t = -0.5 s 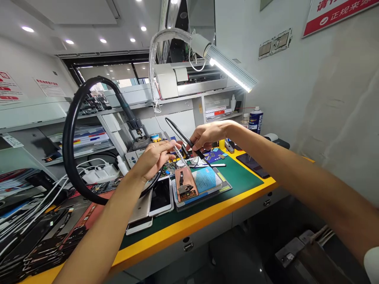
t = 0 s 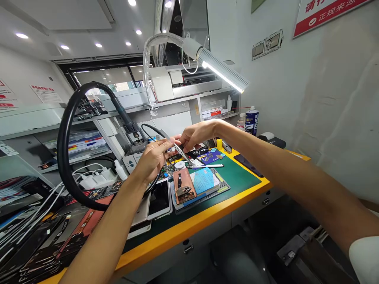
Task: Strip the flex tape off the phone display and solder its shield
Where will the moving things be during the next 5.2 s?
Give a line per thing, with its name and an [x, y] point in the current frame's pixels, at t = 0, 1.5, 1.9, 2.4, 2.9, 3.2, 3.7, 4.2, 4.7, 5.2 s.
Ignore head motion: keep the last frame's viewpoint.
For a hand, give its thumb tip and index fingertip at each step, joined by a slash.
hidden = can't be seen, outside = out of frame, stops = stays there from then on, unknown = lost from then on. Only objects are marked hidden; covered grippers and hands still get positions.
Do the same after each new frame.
black soldering iron: [172, 144] [184, 125] [177, 119] [144, 133] [118, 166] [89, 170] [103, 146] [140, 120] [143, 135] [142, 164]
metal tweezers: [178, 148] [184, 116] [202, 117] [213, 124] [211, 131] [210, 132] [186, 149] [166, 152] [179, 150] [204, 144]
left hand: [176, 138]/[181, 144] [191, 115]/[192, 125] [182, 114]/[185, 111] [151, 131]/[154, 127] [125, 159]/[127, 151] [90, 160]/[98, 143] [102, 141]/[97, 137] [129, 115]/[128, 107] [137, 129]/[133, 128] [138, 160]/[135, 157]
right hand: [181, 154]/[184, 154] [187, 128]/[196, 130] [200, 124]/[209, 131] [211, 133]/[217, 139] [207, 139]/[215, 146] [206, 140]/[216, 147] [188, 158]/[190, 155] [170, 167]/[173, 164] [174, 165]/[177, 164] [202, 146]/[202, 150]

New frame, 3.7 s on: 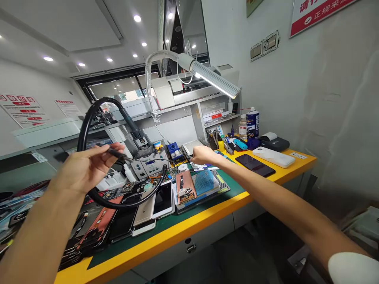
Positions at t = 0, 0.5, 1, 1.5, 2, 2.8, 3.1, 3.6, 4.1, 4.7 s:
black soldering iron: [113, 152] [143, 128] [146, 141] [146, 167] [152, 168] [153, 175] [158, 176] [162, 177] [162, 175] [162, 172]
metal tweezers: [187, 152] [169, 155] [180, 153] [203, 146] [205, 150] [194, 162] [195, 163] [198, 158] [197, 164] [203, 137]
copper-backed phone display: [186, 186] [186, 186] [186, 186] [186, 186] [186, 186] [187, 183] [190, 180] [190, 173] stops
left hand: [111, 148]/[107, 145] [133, 124]/[132, 118] [140, 136]/[137, 135] [142, 163]/[139, 161] [150, 166]/[150, 163] [151, 176]/[154, 169] [156, 178]/[159, 170] [159, 178]/[162, 173] [161, 176]/[164, 173] [167, 174]/[170, 170]
right hand: [189, 160]/[191, 157] [172, 169]/[176, 166] [177, 168]/[180, 166] [201, 149]/[202, 152] [194, 156]/[195, 160] [189, 169]/[190, 168] [191, 168]/[191, 166] [195, 164]/[196, 161] [194, 171]/[194, 168] [195, 145]/[198, 149]

